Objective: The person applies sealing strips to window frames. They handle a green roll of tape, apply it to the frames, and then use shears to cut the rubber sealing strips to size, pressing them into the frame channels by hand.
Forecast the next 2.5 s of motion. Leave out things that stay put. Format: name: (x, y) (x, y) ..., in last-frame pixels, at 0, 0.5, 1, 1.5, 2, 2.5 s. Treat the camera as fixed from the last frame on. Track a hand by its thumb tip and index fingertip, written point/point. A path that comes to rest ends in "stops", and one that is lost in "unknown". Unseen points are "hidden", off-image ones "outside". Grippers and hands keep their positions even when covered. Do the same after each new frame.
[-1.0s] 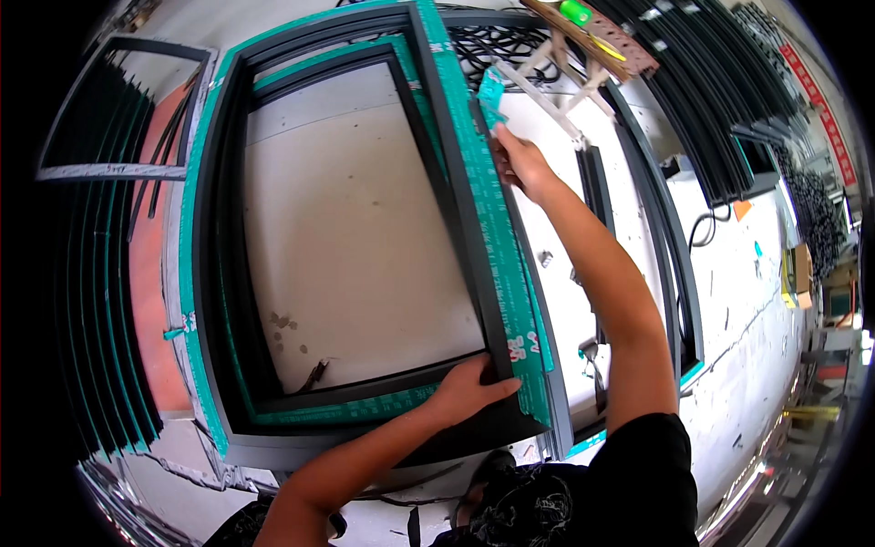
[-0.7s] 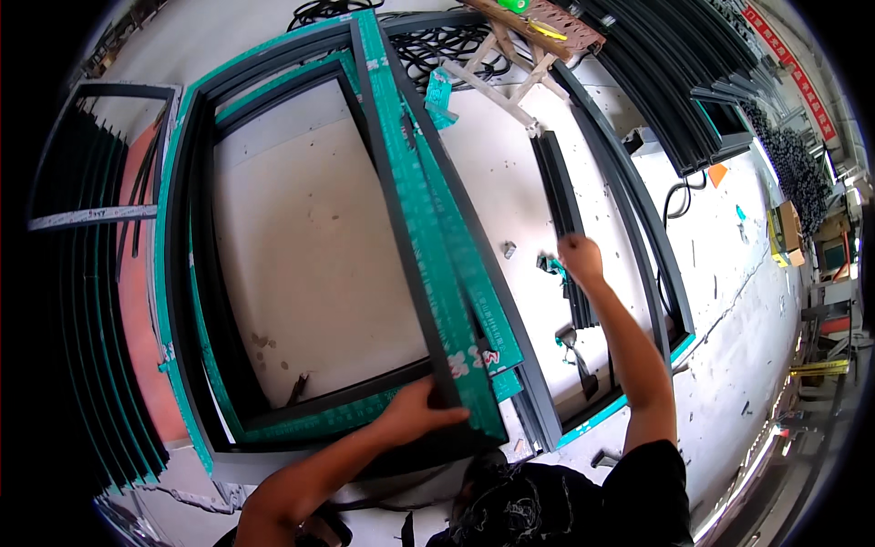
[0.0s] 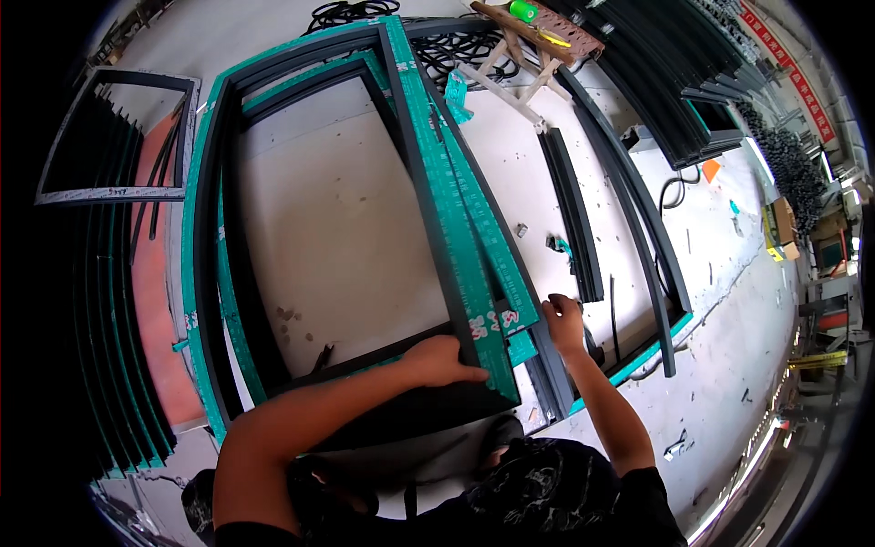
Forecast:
black window frame with green tape: (440, 198) (426, 157) (424, 136) (416, 128) (421, 156) (420, 182)
yellow-handled shears: (552, 38) (552, 38) (552, 38) (544, 42) (564, 95) (505, 191)
left hand: (485, 379)/(473, 353) (461, 227)/(445, 225) (474, 208)/(434, 183) (455, 229)/(422, 184) (456, 240)/(422, 198) (422, 220)/(420, 197)
right hand: (545, 305)/(550, 297) (535, 264)/(547, 256) (514, 100)/(518, 102) (548, 39)/(559, 43) (567, 103)/(561, 89) (507, 218)/(497, 192)

